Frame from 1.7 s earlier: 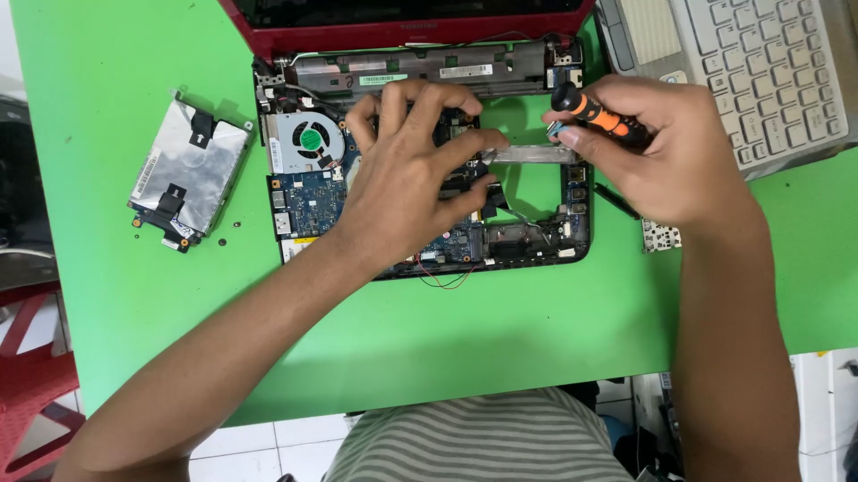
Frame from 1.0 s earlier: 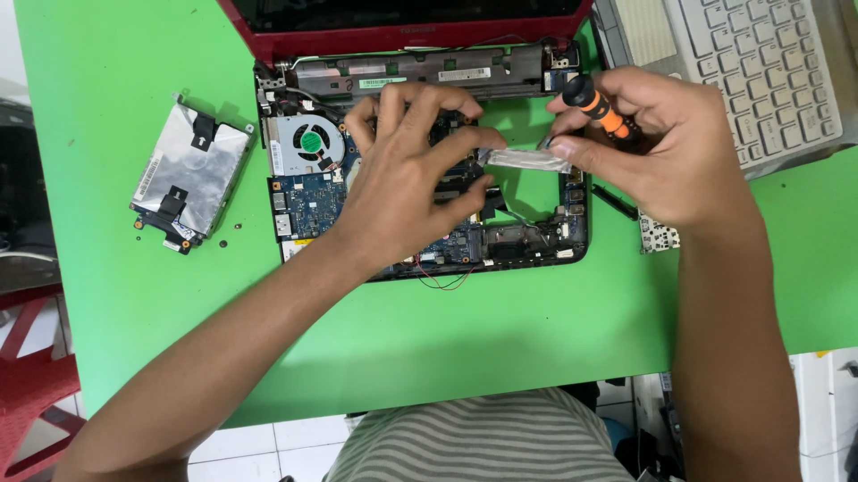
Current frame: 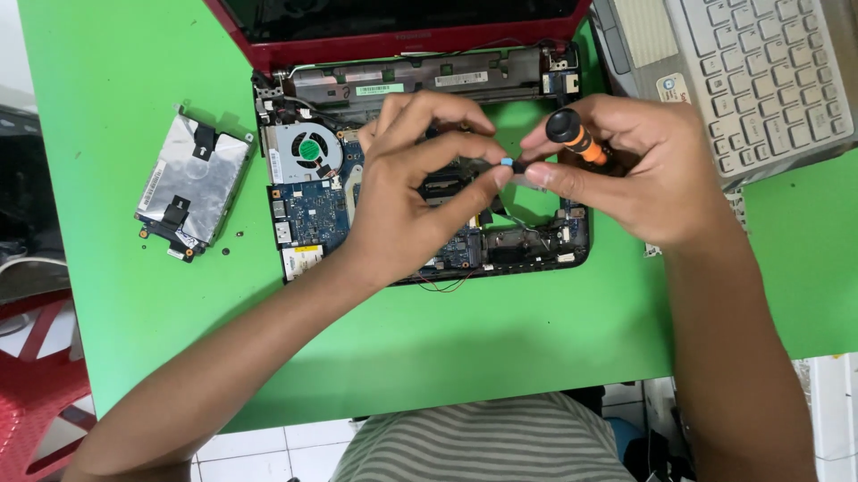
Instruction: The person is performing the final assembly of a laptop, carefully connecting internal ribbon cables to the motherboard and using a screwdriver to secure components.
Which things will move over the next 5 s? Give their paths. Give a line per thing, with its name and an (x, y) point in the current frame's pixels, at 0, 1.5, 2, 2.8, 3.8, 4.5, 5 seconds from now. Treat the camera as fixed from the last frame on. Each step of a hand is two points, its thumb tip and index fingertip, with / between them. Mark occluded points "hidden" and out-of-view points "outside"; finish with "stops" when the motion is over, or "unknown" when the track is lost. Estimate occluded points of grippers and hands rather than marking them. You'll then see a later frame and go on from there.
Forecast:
orange and black screwdriver: (590, 151) (589, 135) (591, 129) (589, 133) (591, 134) (587, 145) (569, 169)
flat silver ribbon cable: (513, 170) (506, 153) (505, 155) (505, 157) (509, 156) (490, 147) (491, 137)
left hand: (506, 170)/(504, 164) (456, 160)/(460, 155) (461, 169)/(459, 163) (461, 166)/(459, 163) (462, 174)/(482, 174) (462, 168)/(479, 142) (477, 190)/(479, 132)
right hand: (528, 178)/(530, 142) (572, 141)/(563, 118) (564, 131)/(549, 123) (562, 137)/(549, 132) (557, 150)/(555, 137) (551, 120)/(535, 106) (523, 134)/(530, 74)

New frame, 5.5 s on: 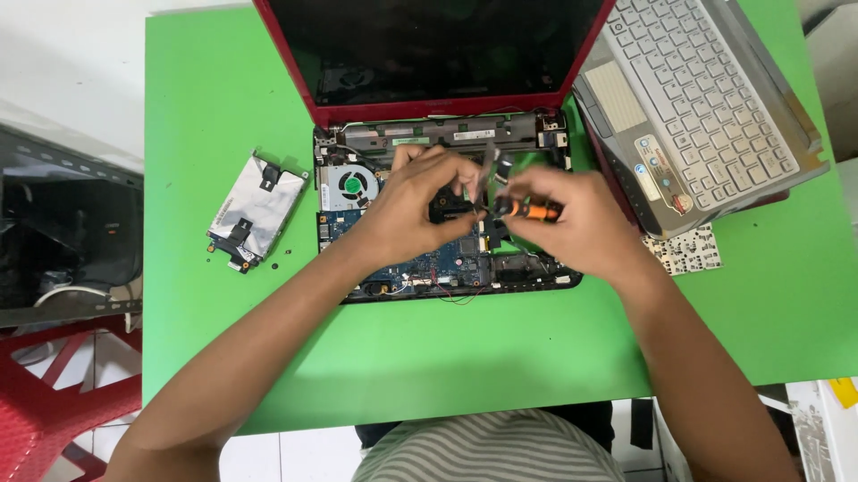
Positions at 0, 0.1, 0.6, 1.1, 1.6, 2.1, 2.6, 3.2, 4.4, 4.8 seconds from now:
orange and black screwdriver: (536, 212) (534, 220) (532, 228) (530, 229) (509, 239) (518, 254) (505, 304) (489, 312) (490, 311) (494, 307)
flat silver ribbon cable: (485, 181) (482, 181) (479, 193) (477, 187) (485, 177) (487, 175) (468, 176) stops
left hand: (476, 220)/(477, 193) (474, 218)/(475, 192) (474, 217)/(474, 181) (477, 218)/(482, 152) (478, 210)/(474, 164) (478, 201)/(474, 177) (472, 201)/(451, 167) (471, 201)/(448, 130) (476, 206)/(447, 132) (455, 183)/(438, 135)
right hand: (501, 216)/(499, 191) (512, 232)/(503, 222) (516, 244)/(508, 252) (502, 244)/(513, 246) (473, 253)/(487, 232) (511, 270)/(492, 250) (505, 299)/(479, 258) (509, 292)/(470, 258) stops

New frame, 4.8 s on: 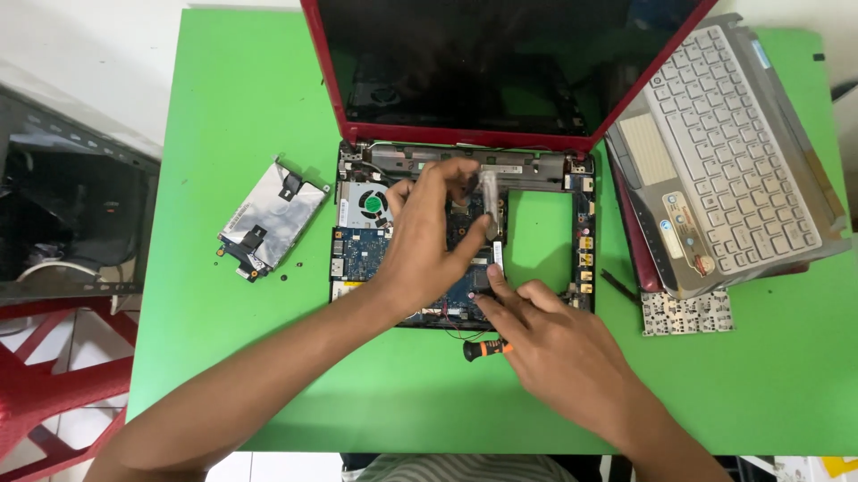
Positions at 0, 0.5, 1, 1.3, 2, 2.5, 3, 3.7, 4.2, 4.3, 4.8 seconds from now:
orange and black screwdriver: (505, 347) (593, 280) (582, 272) (568, 273) (567, 276) (563, 276) (562, 290) (623, 229) (587, 270) (598, 257) (555, 277)
flat silver ribbon cable: (492, 210) (493, 227) (486, 248) (472, 235) (468, 234) (473, 235) (476, 242) (543, 232) (509, 246) (509, 246) (503, 230)
left hand: (483, 218)/(473, 169) (493, 225)/(501, 212) (460, 248)/(461, 246) (429, 247)/(436, 250) (439, 235)/(431, 250) (448, 234)/(447, 233) (447, 237)/(447, 205) (456, 258)/(484, 234) (425, 217)/(442, 207) (427, 223)/(446, 218) (442, 243)/(458, 230)
right hand: (519, 337)/(486, 297) (569, 264)/(549, 262) (565, 263)/(549, 272) (555, 262)/(538, 269) (550, 264)/(542, 274) (543, 269)/(533, 266) (515, 268)/(506, 242) (581, 213)/(587, 183) (542, 263)/(567, 166) (555, 245)/(565, 177) (529, 278)/(507, 216)

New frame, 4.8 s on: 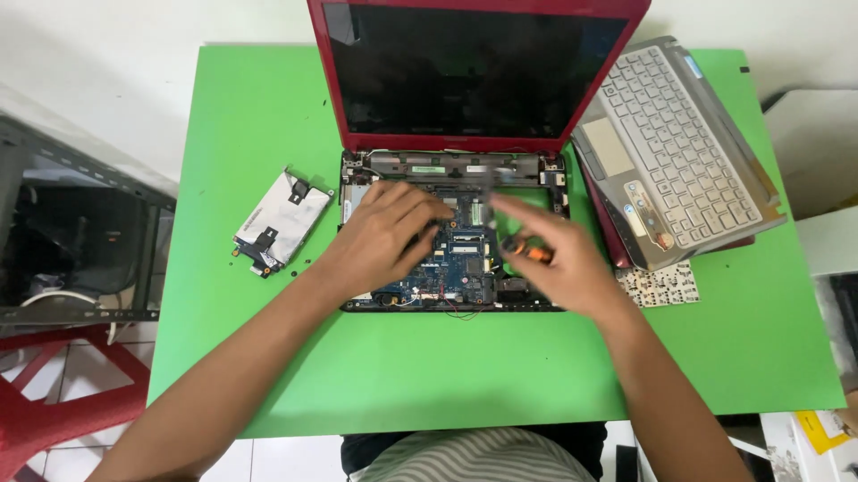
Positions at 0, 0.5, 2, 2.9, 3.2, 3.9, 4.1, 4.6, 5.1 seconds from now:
flat silver ribbon cable: (488, 214) (473, 226) (462, 236) (448, 230) (460, 231) (488, 214) (485, 210) (508, 205) (494, 229)
left hand: (436, 230)/(449, 218) (433, 225)/(459, 200) (441, 232)/(445, 235) (430, 214)/(425, 226) (418, 210)/(435, 207) (436, 224)/(450, 204) (433, 227)/(448, 205) (437, 230)/(448, 221) (473, 272)/(485, 250)
right hand: (513, 259)/(490, 202) (518, 263)/(484, 236) (512, 254)/(491, 245) (507, 259)/(495, 248) (505, 270)/(494, 251) (500, 269)/(505, 275) (495, 272)/(508, 277) (512, 256)/(515, 253) (517, 259)/(509, 272)

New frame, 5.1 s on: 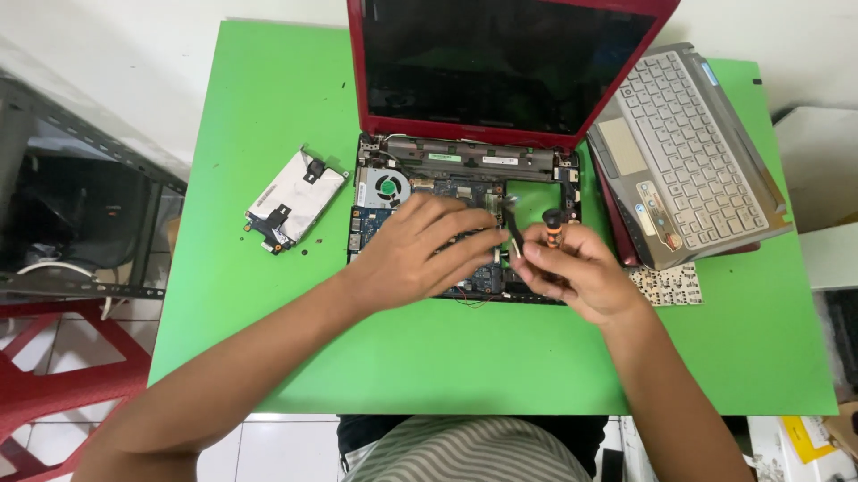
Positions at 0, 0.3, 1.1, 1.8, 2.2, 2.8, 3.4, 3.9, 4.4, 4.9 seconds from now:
orange and black screwdriver: (552, 242) (536, 265) (534, 259) (544, 243) (586, 222) (557, 226) (557, 222) (558, 220) (557, 222) (546, 235)
flat silver ribbon cable: (509, 218) (511, 280) (494, 245) (488, 181) (485, 197) (481, 192) (469, 187) (467, 205) (479, 198) (480, 198)
left hand: (489, 257)/(504, 235) (509, 296)/(517, 265) (483, 239)/(485, 239) (485, 244)/(481, 233) (478, 252)/(476, 252) (492, 260)/(492, 240) (471, 243)/(483, 245) (483, 259)/(494, 264) (478, 254)/(481, 260) (481, 258)/(484, 260)
right hand: (530, 249)/(521, 262) (521, 283)/(513, 293) (502, 262)/(506, 253) (496, 252)/(490, 247) (551, 220)/(539, 208) (536, 229)/(525, 222) (539, 229)/(526, 223) (539, 229)/(528, 224) (538, 228)/(527, 224) (529, 244)/(520, 243)

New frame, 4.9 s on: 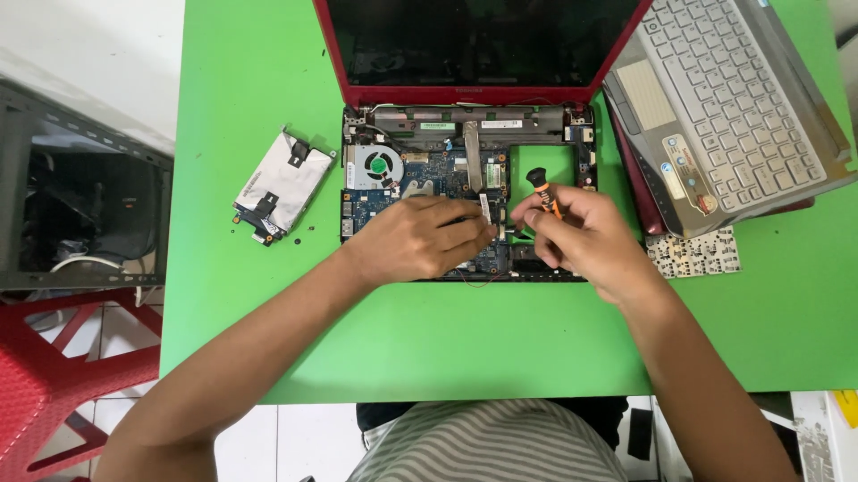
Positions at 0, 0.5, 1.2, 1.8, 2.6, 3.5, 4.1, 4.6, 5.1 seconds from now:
flat silver ribbon cable: (475, 171) (477, 169) (481, 170) (479, 170) (477, 170) (479, 159) (447, 283) (480, 291) (483, 302)
left hand: (480, 237)/(482, 240) (478, 234)/(485, 237) (479, 238)/(482, 239) (482, 236)/(487, 239) (486, 233)/(480, 241) (496, 229)/(493, 227) (489, 215)/(489, 212) (486, 227)/(481, 235) (490, 231)/(482, 236)

